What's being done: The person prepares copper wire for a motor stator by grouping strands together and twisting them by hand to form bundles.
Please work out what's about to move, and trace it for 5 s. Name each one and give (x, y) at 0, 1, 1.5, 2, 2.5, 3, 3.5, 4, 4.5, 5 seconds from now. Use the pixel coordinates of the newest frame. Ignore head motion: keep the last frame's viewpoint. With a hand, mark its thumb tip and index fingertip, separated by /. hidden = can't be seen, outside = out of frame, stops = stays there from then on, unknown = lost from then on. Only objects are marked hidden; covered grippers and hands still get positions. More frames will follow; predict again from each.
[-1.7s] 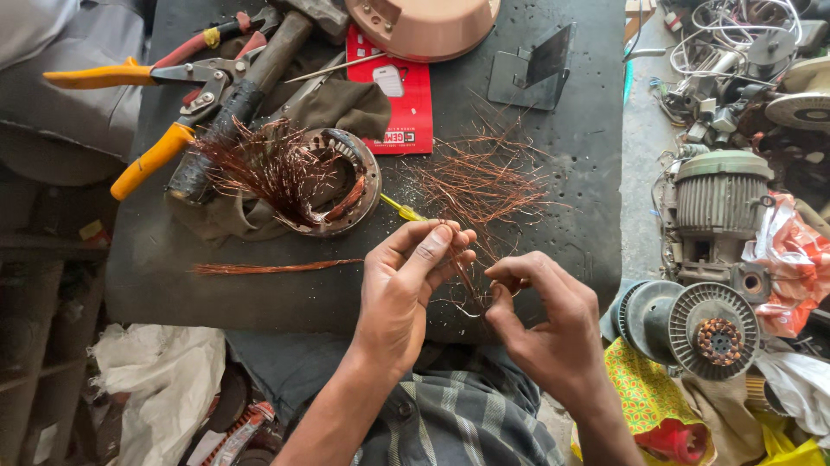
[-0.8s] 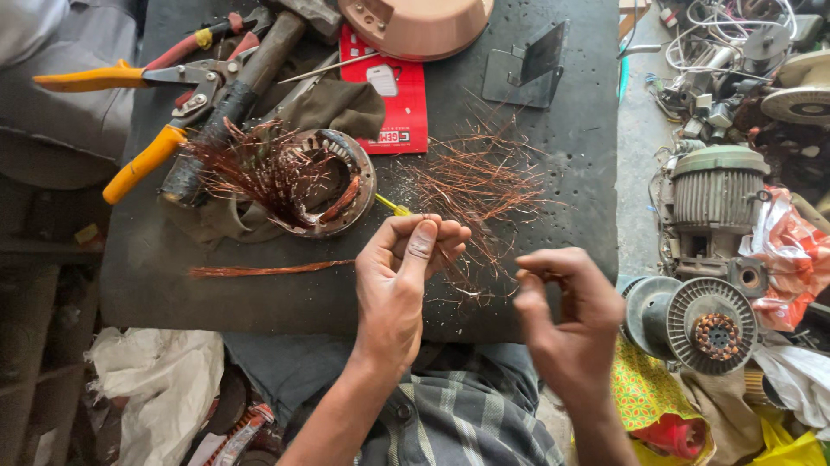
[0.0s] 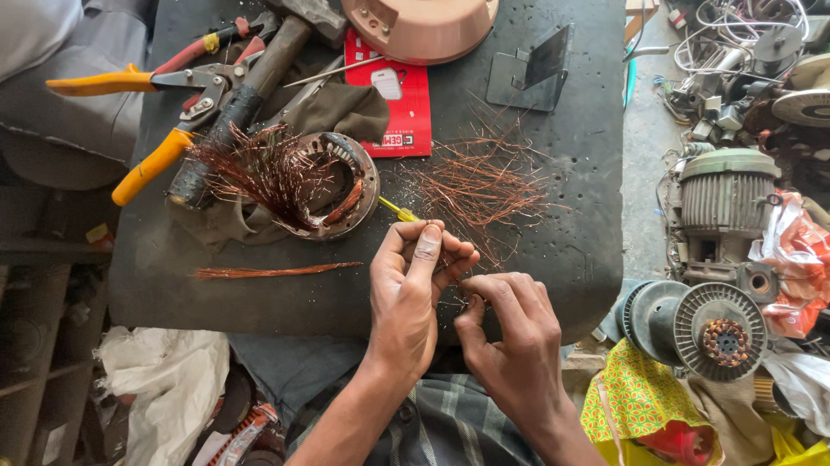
bundle of copper wire strands: (454, 274) (456, 277) (456, 277) (459, 265) (454, 312) (458, 302) (458, 296) (462, 287) (459, 293) (452, 295)
left hand: (431, 231)/(441, 229) (455, 252)/(463, 248) (456, 257)/(455, 254) (457, 257)/(463, 259) (459, 261)/(467, 266) (469, 266)/(480, 265) (466, 263)/(477, 261) (467, 258)/(476, 250) (458, 244)/(472, 242) (450, 240)/(469, 239)
right hand: (470, 304)/(469, 283) (464, 247)/(456, 220) (461, 250)/(467, 211) (495, 247)/(491, 209) (476, 260)/(470, 233) (495, 265)/(483, 251) (483, 262)/(468, 228) (483, 251)/(478, 243) (472, 244)/(462, 224) (472, 243)/(451, 211)

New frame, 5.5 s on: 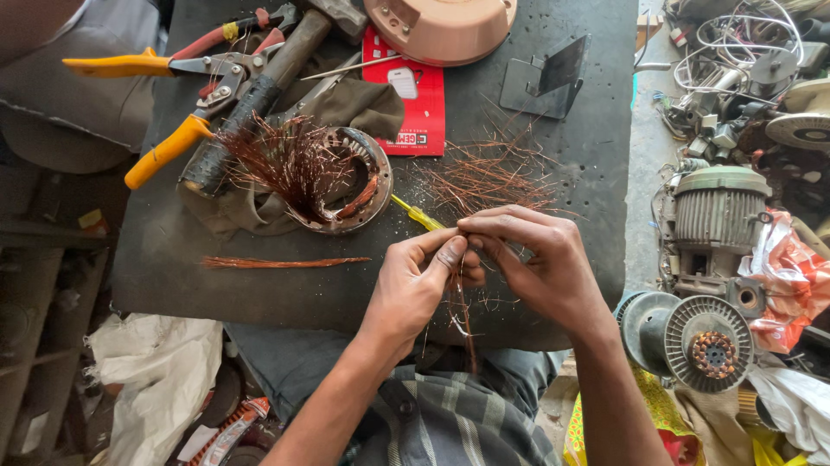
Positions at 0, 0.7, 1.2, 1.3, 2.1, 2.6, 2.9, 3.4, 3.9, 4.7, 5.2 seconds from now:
bundle of copper wire strands: (463, 298) (466, 278) (456, 307) (454, 311) (496, 251) (525, 232) (520, 241) (459, 255) (461, 257) (464, 264) (466, 268)
left hand: (464, 241)/(481, 238) (482, 245)/(496, 242) (486, 265)/(498, 284) (484, 268)/(494, 292) (447, 292)/(455, 278) (383, 300)/(387, 288) (377, 260)/(397, 261) (430, 248)/(453, 254) (459, 253)/(479, 259) (458, 275)/(468, 272) (459, 275)/(469, 276)
right hand: (486, 242)/(465, 216) (501, 243)/(484, 227) (517, 271)/(496, 230) (518, 274)/(495, 238) (537, 227)/(534, 224) (596, 209)/(596, 210) (593, 212)/(595, 210) (486, 263)/(472, 249) (480, 250)/(469, 230) (477, 266)/(469, 247) (477, 270)/(475, 254)

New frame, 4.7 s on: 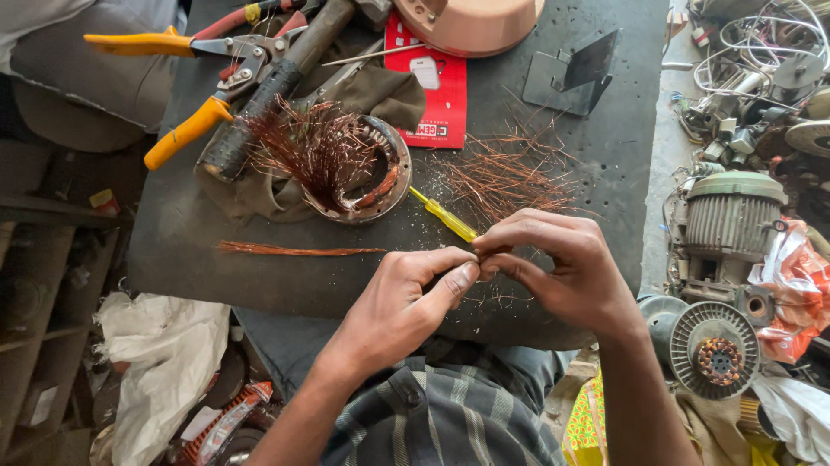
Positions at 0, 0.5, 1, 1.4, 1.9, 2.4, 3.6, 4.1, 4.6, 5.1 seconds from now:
bundle of copper wire strands: (477, 260) (479, 264) (472, 284) (473, 287) (473, 297) (466, 291) (459, 306) (478, 294) (498, 262) (497, 283)
left hand: (471, 272)/(481, 269) (472, 272)/(482, 273) (469, 295)/(473, 301) (468, 301)/(471, 296) (470, 307)/(473, 330) (458, 294)/(470, 319) (459, 316)/(461, 338) (403, 325)/(405, 324) (469, 289)/(476, 251) (483, 297)/(483, 284)
right hand: (490, 263)/(484, 243) (490, 267)/(489, 250) (494, 289)/(481, 279) (479, 294)/(485, 277) (478, 300)/(480, 292) (482, 297)/(478, 269) (473, 308)/(471, 303) (560, 264)/(553, 268) (519, 264)/(522, 262) (524, 287)/(525, 280)

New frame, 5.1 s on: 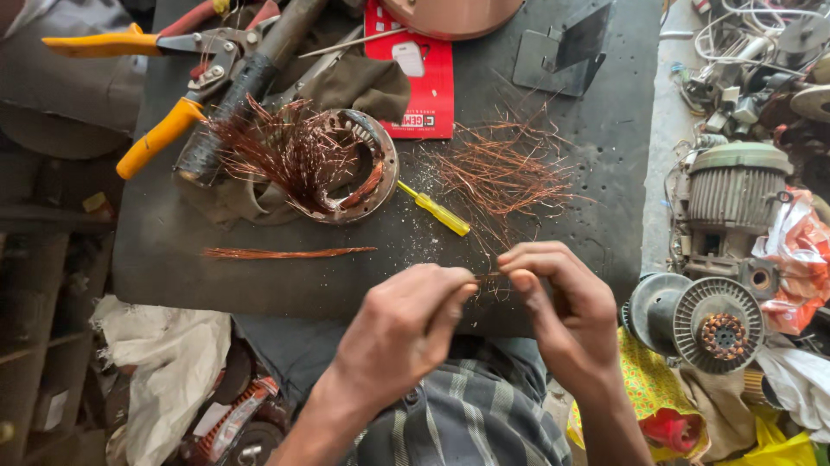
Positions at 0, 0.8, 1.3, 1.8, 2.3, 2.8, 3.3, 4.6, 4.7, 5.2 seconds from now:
bundle of copper wire strands: (482, 277) (437, 283) (428, 269) (444, 273) (444, 306) (455, 278) (463, 308) (461, 300) (461, 300) (459, 309)
left hand: (468, 293)/(467, 280) (427, 294)/(425, 282) (423, 282)/(422, 275) (451, 276)/(451, 276) (442, 279)/(460, 271) (452, 281)/(461, 280) (454, 314)/(454, 314) (457, 307)/(462, 306) (456, 307)/(461, 308) (455, 321)/(458, 325)
right hand: (511, 278)/(512, 272) (476, 286)/(484, 276) (500, 275)/(509, 266) (502, 309)/(508, 298) (466, 291)/(499, 288) (463, 301)/(484, 293) (477, 324)/(480, 305) (470, 308)/(476, 286) (470, 308)/(475, 288) (471, 315)/(464, 287)

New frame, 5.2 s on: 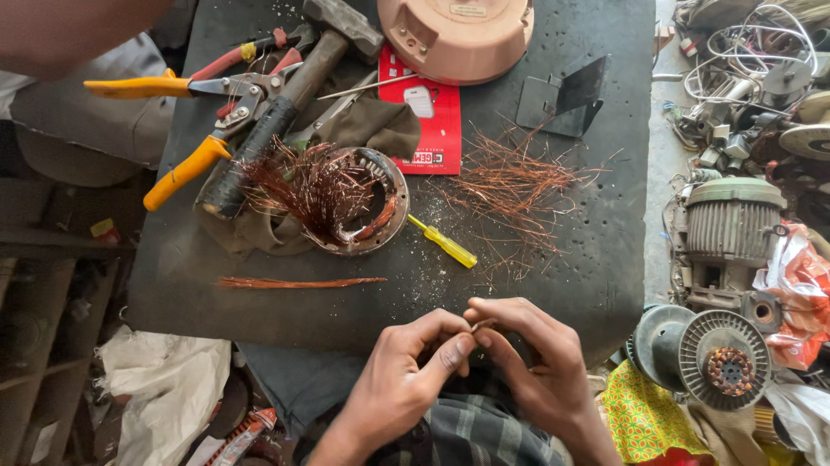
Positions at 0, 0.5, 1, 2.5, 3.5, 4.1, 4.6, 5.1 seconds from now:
bundle of copper wire strands: (472, 330) (463, 326) (464, 326) (531, 225) (494, 251) (487, 274) (475, 277) (480, 287)
left hand: (468, 341)/(471, 346) (449, 348)/(458, 325) (452, 335)/(453, 323) (522, 231)/(526, 221) (482, 256)/(485, 250) (481, 279)/(480, 279) (469, 284)/(471, 282) (469, 294)/(475, 292)
right hand: (484, 336)/(477, 309) (474, 331)/(475, 325) (548, 277)/(550, 250) (688, 305)/(690, 300) (511, 276)/(519, 256) (499, 274)/(518, 252) (530, 275)/(531, 245) (504, 292)/(500, 281)

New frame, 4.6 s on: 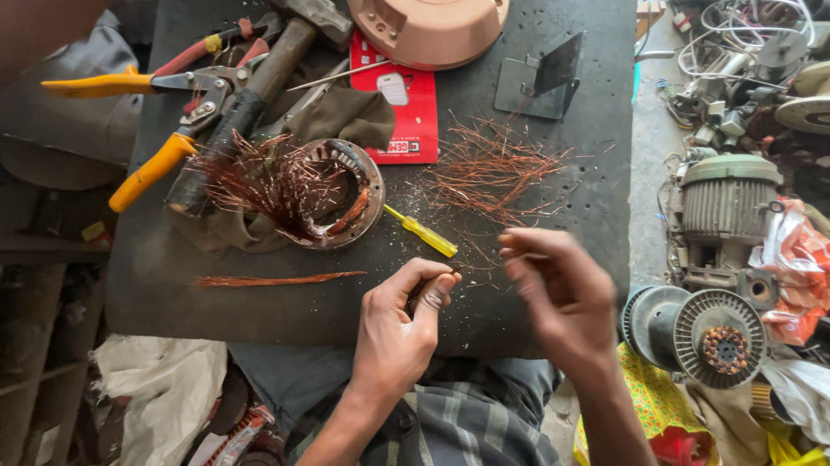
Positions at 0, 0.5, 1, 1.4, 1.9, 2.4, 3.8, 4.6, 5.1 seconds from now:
bundle of copper wire strands: (456, 271) (461, 280) (462, 273) (454, 291) (442, 321) (438, 339) (525, 322) (417, 357) (383, 382)
left hand: (451, 277)/(453, 276) (449, 288)/(457, 286) (459, 284)/(463, 282) (451, 309)/(461, 309) (430, 340)/(434, 325) (433, 348)/(444, 351) (338, 322)/(336, 315) (426, 326)/(423, 323) (439, 336)/(439, 336)
right hand: (511, 267)/(511, 237) (485, 285)/(480, 274) (471, 275)/(475, 247) (465, 297)/(459, 281) (450, 322)/(456, 322) (448, 344)/(446, 332) (605, 272)/(595, 278) (465, 296)/(458, 294) (460, 289)/(450, 291)

